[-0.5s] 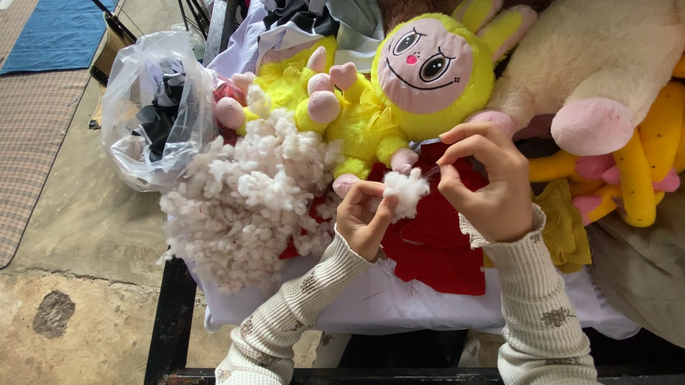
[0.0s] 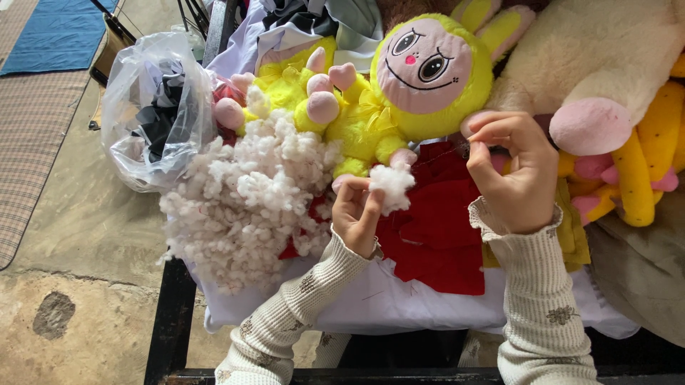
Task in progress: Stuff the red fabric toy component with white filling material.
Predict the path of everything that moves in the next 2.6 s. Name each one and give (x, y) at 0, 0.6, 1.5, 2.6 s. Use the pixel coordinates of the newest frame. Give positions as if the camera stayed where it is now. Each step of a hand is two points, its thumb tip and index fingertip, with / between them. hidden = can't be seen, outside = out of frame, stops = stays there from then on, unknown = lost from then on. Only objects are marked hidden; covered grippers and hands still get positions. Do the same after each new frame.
left hand: (376, 191)/(375, 188) (392, 195)/(386, 184) (377, 189)/(373, 178) (376, 191)/(369, 178)
right hand: (470, 141)/(471, 141) (415, 192)/(407, 190) (449, 156)/(440, 106) (434, 160)/(425, 129)

